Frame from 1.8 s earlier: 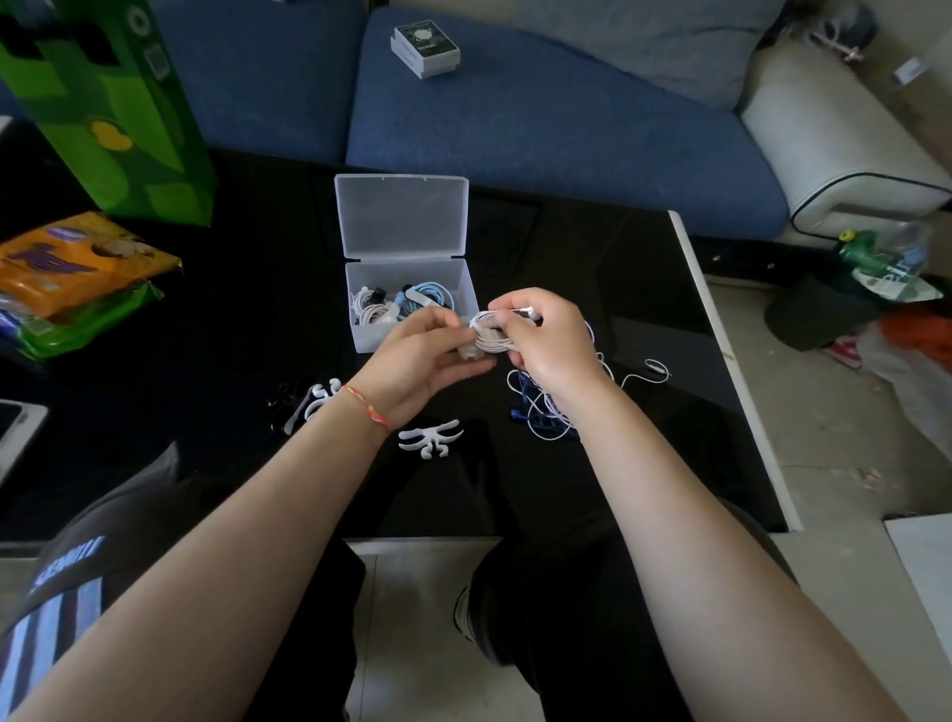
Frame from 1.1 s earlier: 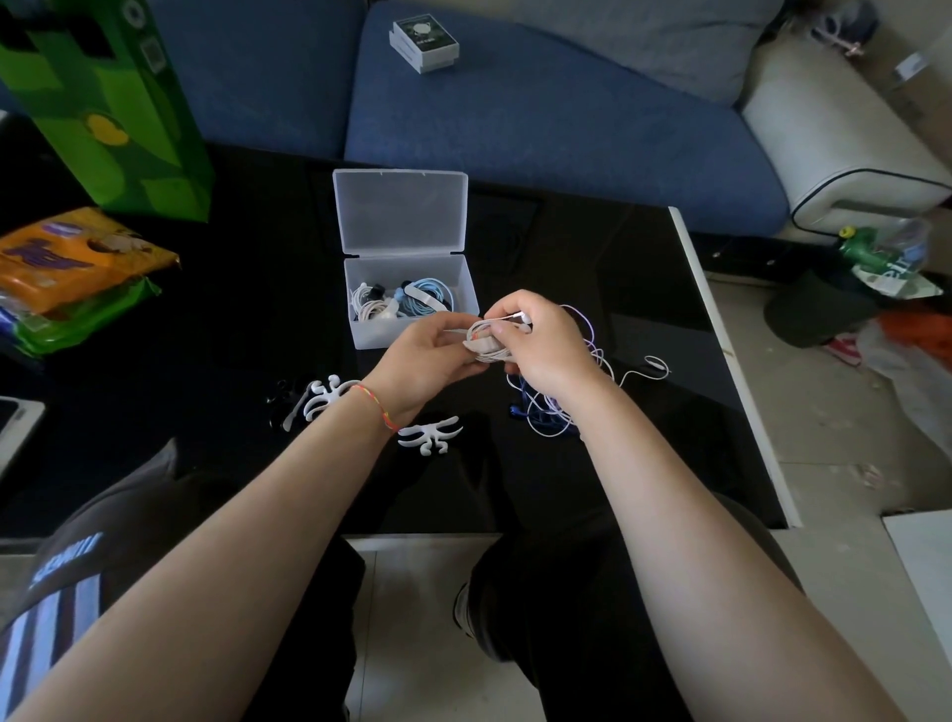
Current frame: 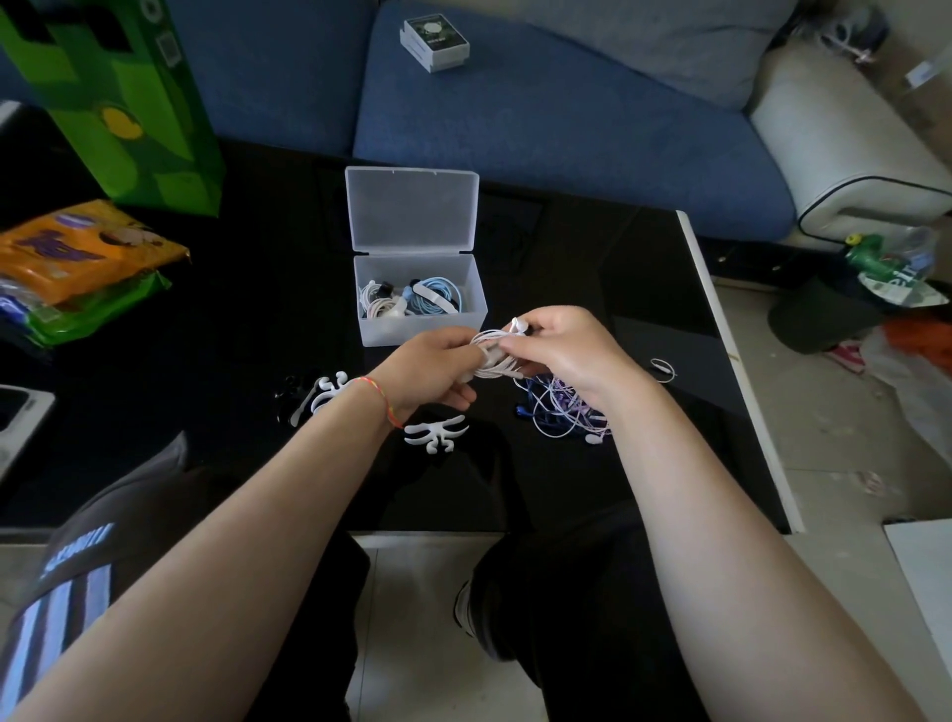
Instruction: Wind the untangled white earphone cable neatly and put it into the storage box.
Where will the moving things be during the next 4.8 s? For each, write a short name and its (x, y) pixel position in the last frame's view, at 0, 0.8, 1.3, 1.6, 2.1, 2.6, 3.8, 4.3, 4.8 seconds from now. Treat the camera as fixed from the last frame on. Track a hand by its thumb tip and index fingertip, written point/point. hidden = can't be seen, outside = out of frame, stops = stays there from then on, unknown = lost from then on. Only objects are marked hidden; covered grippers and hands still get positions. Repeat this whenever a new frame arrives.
coiled white earphones with clip: (495, 351) (504, 331) (508, 357) (498, 345) (480, 324) (487, 329) (468, 324) (486, 303) (471, 303)
left hand: (477, 358)/(498, 355) (499, 337)/(503, 310) (498, 357)/(512, 332) (491, 354)/(495, 326) (476, 329)/(482, 296) (484, 334)/(499, 293) (474, 335)/(473, 296) (453, 317)/(449, 295) (456, 324)/(455, 324)
right hand: (504, 344)/(498, 339) (512, 314)/(497, 308) (517, 329)/(497, 333) (512, 319)/(495, 316) (494, 316)/(495, 292) (520, 314)/(501, 300) (493, 320)/(493, 304) (508, 313)/(501, 315) (492, 310)/(492, 314)

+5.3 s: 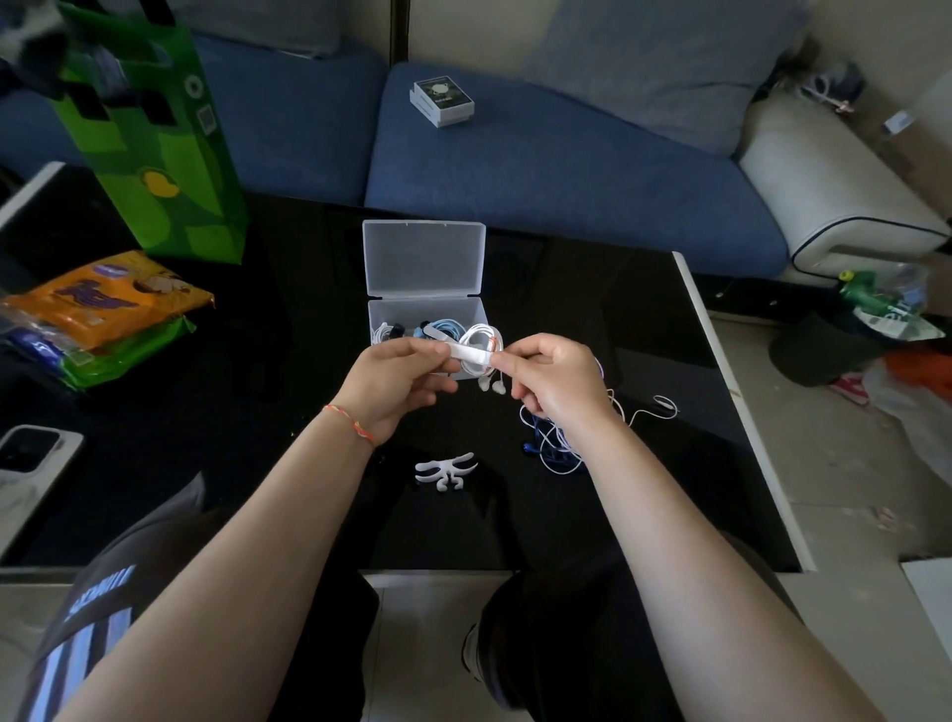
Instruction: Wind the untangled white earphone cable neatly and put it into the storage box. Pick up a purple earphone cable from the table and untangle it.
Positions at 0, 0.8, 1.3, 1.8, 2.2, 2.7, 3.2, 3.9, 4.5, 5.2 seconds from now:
coiled white earphones with clip: (476, 351) (469, 362) (430, 303) (442, 340) (443, 339) (460, 341) stops
purple earphone cable: (561, 439) (561, 439) (561, 439) (561, 439) (561, 439) (561, 439) (583, 421) (588, 365) (606, 382) (573, 350)
tangled white earphone cable: (556, 448) (556, 448) (556, 448) (556, 448) (556, 448) (556, 448) (556, 448) (564, 421) (572, 428) (572, 426)
left hand: (445, 349)/(453, 351) (446, 354)/(436, 337) (377, 335)/(380, 321) (367, 349)/(378, 321) (370, 351)/(381, 322) (433, 348)/(443, 324) (509, 381)/(520, 379) (551, 384)/(559, 383) (547, 393)/(555, 399) (512, 337)/(528, 345)
right hand: (495, 357)/(501, 361) (495, 362)/(500, 352) (457, 313)/(461, 302) (463, 334)/(455, 331) (472, 333)/(462, 333) (559, 385)/(546, 382) (579, 415)/(582, 416) (630, 316)/(619, 321) (661, 302)/(637, 336) (632, 377)/(631, 391)

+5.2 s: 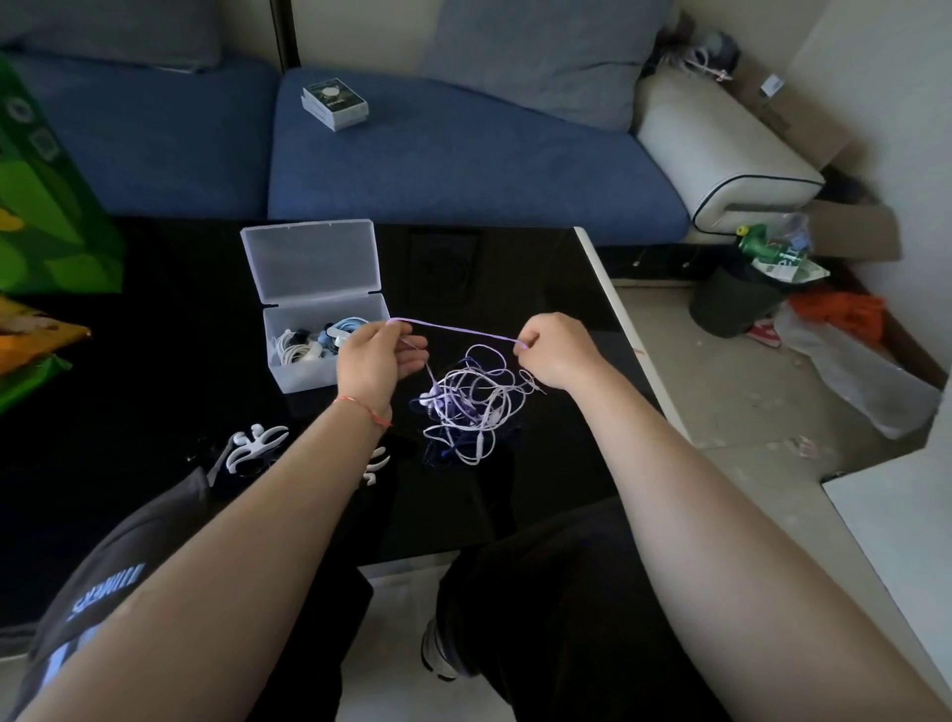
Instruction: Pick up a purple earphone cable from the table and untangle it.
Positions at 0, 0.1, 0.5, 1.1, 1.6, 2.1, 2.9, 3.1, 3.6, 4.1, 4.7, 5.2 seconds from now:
purple earphone cable: (461, 330) (459, 323) (443, 302) (462, 350) (472, 286) (473, 286) (460, 333) (481, 329) (392, 315) (397, 311) (490, 326) (493, 375)
tangled white earphone cable: (478, 405) (472, 409) (476, 393) (465, 400) (493, 362) (498, 374) (478, 407) (483, 409) (483, 408) (477, 397) (472, 390) (488, 405)
dark blue earphone cable: (464, 444) (464, 444) (464, 444) (464, 444) (473, 417) (486, 420) (465, 428) stops
left hand: (396, 325)/(412, 331) (400, 329)/(417, 336) (426, 337)/(427, 331) (443, 335)/(450, 347) (412, 319)/(419, 326) (433, 331)/(444, 334) (460, 370)/(480, 354) (483, 380)/(483, 383) (391, 297)/(421, 300) (420, 318)/(436, 326) (438, 370)/(434, 390) (433, 362)/(435, 359)
right hand: (519, 348)/(521, 361) (514, 349)/(518, 365) (491, 311)/(476, 319) (477, 357)/(477, 359) (527, 268)/(513, 269) (510, 279)/(493, 279) (479, 319)/(464, 329) (483, 283)/(466, 287) (458, 368)/(450, 373) (451, 338)/(458, 353) (518, 277)/(505, 300) (486, 344)/(497, 363)

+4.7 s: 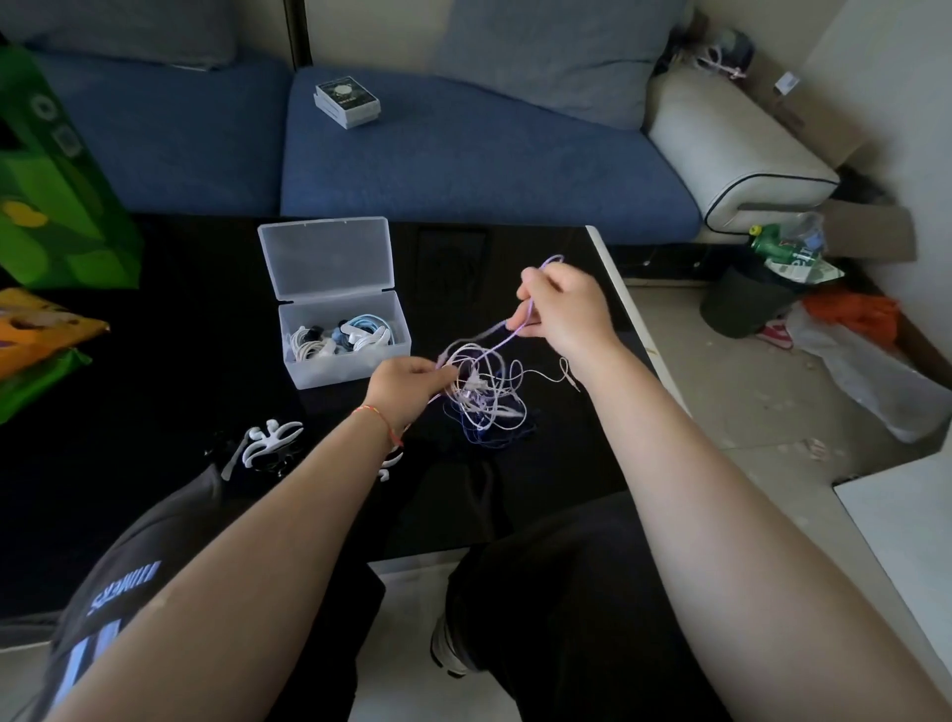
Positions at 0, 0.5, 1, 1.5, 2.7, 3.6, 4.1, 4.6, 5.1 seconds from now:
purple earphone cable: (506, 325) (509, 373) (494, 386) (479, 306) (511, 396) (500, 377) (471, 328) (492, 274) (457, 313)
tangled white earphone cable: (485, 389) (501, 403) (506, 418) (476, 407) (474, 414) (433, 423) (436, 424) (468, 382) (472, 409)
dark blue earphone cable: (491, 424) (491, 424) (491, 424) (491, 424) (491, 424) (491, 424) (491, 424) (461, 385) (440, 407)
left hand: (452, 368)/(448, 388) (448, 360)/(449, 357) (425, 350)/(451, 338) (448, 380)/(456, 374) (468, 368)/(470, 374) (453, 350)/(452, 316) (441, 375)/(455, 368) (469, 302)/(478, 288) (459, 317)/(464, 305)
right hand: (534, 276)/(521, 299) (501, 343)/(512, 361) (557, 410)/(561, 411) (513, 282)/(509, 300) (484, 344)/(454, 331) (507, 361)/(509, 335) (477, 313)/(480, 333) (523, 308)/(503, 320) (457, 342)/(461, 345)

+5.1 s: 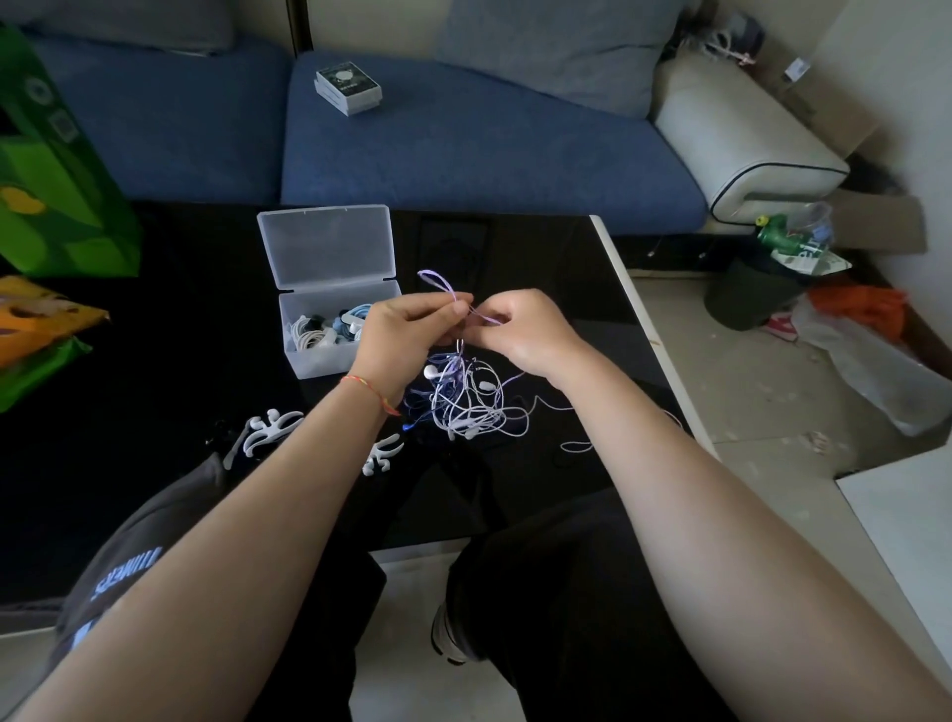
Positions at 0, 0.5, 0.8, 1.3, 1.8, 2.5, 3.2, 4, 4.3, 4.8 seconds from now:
purple earphone cable: (458, 302) (484, 297) (511, 294) (509, 297) (492, 299) (488, 295) (505, 303) (508, 313) (493, 295) (462, 310)
tangled white earphone cable: (473, 399) (483, 397) (483, 395) (488, 397) (480, 395) (491, 401) (486, 405) (484, 409) (469, 421) (469, 421)
dark blue earphone cable: (440, 396) (455, 398) (457, 394) (464, 398) (460, 388) (468, 406) (461, 411) (445, 419) stops
left hand: (460, 306)/(466, 294) (457, 362)/(456, 363) (440, 361)/(448, 369) (465, 356)/(472, 359) (461, 350)/(450, 335) (462, 368)/(477, 355) (449, 376)/(453, 353) (467, 350)/(478, 362) (455, 353)/(472, 336) (441, 333)/(440, 348)
right hand: (458, 331)/(463, 335) (489, 313)/(483, 319) (513, 299)/(506, 307) (512, 301)/(507, 310) (491, 306)/(489, 318) (486, 301)/(483, 313) (506, 305)/(503, 318) (515, 304)/(512, 317) (497, 302)/(493, 311) (489, 297)/(480, 310)

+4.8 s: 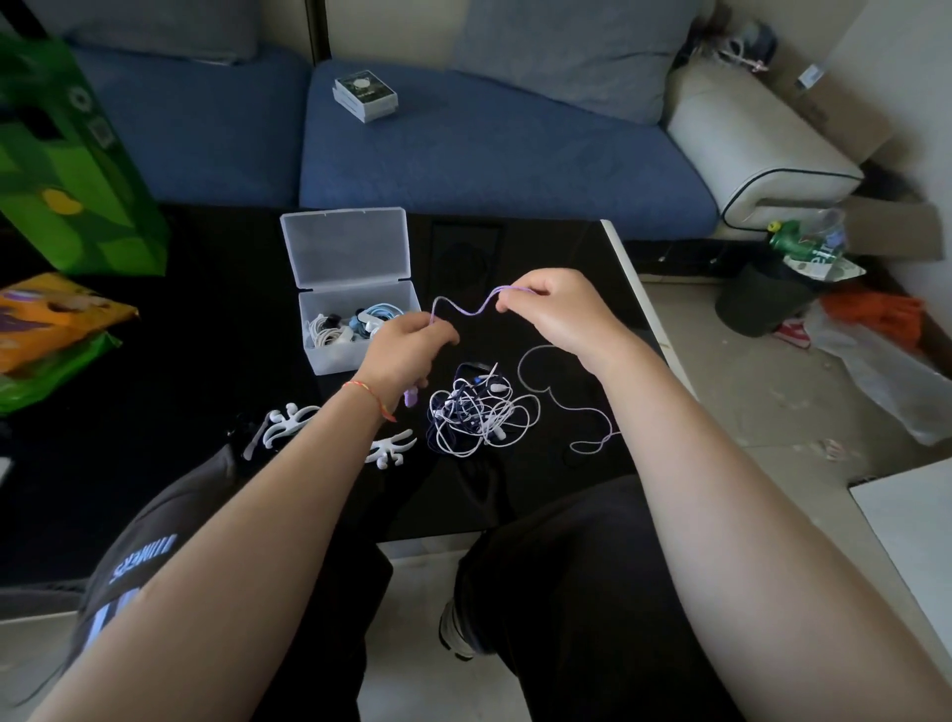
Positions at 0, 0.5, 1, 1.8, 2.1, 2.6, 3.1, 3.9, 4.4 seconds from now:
purple earphone cable: (476, 308) (444, 327) (439, 357) (446, 345) (439, 357) (417, 343) (417, 353) (447, 369) (414, 334)
left hand: (455, 331)/(454, 346) (439, 317)/(462, 331) (438, 340)/(436, 363) (441, 351)/(457, 370) (439, 335)/(461, 334) (408, 311)/(427, 298) (415, 329)/(434, 320) (449, 344)/(467, 352) (401, 304)/(426, 293)
right hand: (502, 296)/(494, 309) (470, 310)/(468, 330) (481, 298)/(467, 277) (469, 300)/(458, 307) (468, 319)/(459, 325) (425, 365)/(437, 387) (434, 360)/(427, 369) (455, 319)/(443, 325) (448, 371)/(443, 389)

